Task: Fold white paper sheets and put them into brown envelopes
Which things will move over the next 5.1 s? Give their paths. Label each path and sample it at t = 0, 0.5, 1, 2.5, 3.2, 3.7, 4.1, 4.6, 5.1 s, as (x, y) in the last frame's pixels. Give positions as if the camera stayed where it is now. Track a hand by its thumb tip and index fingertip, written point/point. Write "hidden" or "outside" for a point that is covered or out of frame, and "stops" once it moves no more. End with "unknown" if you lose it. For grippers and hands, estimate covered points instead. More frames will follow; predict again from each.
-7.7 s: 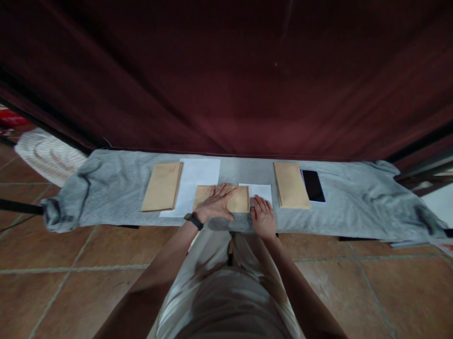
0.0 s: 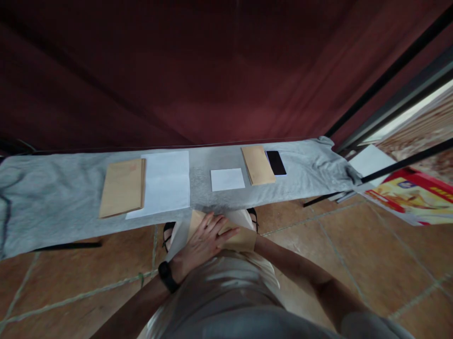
brown envelope: (222, 233) (215, 224) (203, 211) (183, 186) stops
folded white paper: (227, 179) (227, 179) (227, 179) (227, 179) (244, 191) (236, 201) (235, 201) (241, 189) (241, 190)
left hand: (221, 247)/(237, 230) (214, 238)/(228, 216) (205, 221)/(220, 201) (201, 209)/(200, 187) (223, 206)/(220, 196) (225, 204)/(225, 201) (222, 202)/(223, 201) (203, 205)/(199, 179) (202, 202)/(201, 173)

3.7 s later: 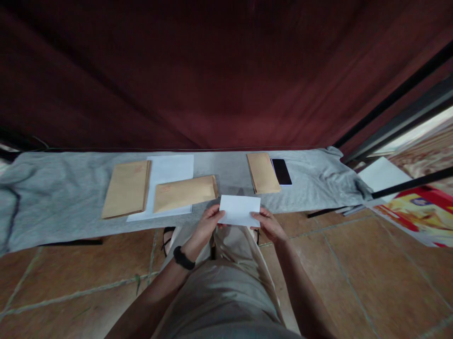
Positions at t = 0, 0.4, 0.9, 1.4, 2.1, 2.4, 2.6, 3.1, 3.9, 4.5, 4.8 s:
brown envelope: (185, 193) (185, 193) (185, 193) (185, 193) (187, 194) (187, 194) (187, 194) (189, 195) (196, 195) (202, 195) (203, 195)
folded white paper: (239, 210) (238, 210) (244, 197) (244, 198) (243, 190) (234, 193) (234, 192) (231, 192) (228, 195) (229, 193) hidden
left hand: (228, 214)/(228, 209) (225, 211)/(226, 209) (205, 211)/(202, 185) (204, 209)/(205, 178) (207, 206)/(210, 176) (207, 206)/(210, 178) (207, 207)/(210, 177) (209, 208)/(213, 178) (214, 211)/(219, 180) (217, 210)/(223, 181) (218, 209)/(224, 181)
right hand: (252, 214)/(249, 211) (250, 213)/(248, 210) (255, 202)/(253, 200) (254, 203)/(252, 200) (254, 197)/(251, 194) (244, 195)/(243, 199) (244, 194)/(245, 198) (239, 196)/(238, 198) (236, 194)/(232, 194) (232, 196)/(228, 195) (230, 195)/(228, 195)

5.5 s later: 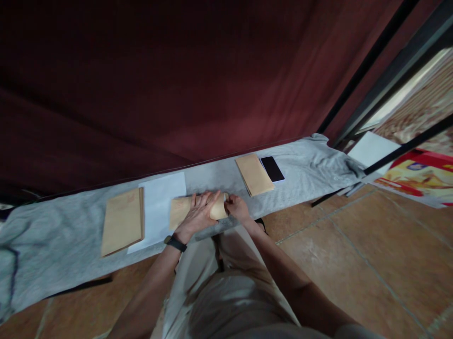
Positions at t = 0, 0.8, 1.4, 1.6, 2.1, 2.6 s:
brown envelope: (199, 209) (207, 198) (212, 191) (213, 193) stops
left hand: (218, 219)/(219, 192) (218, 215)/(210, 207) (217, 215)/(204, 205) (215, 218)/(205, 205) (211, 220)/(205, 205) (206, 215)/(207, 204)

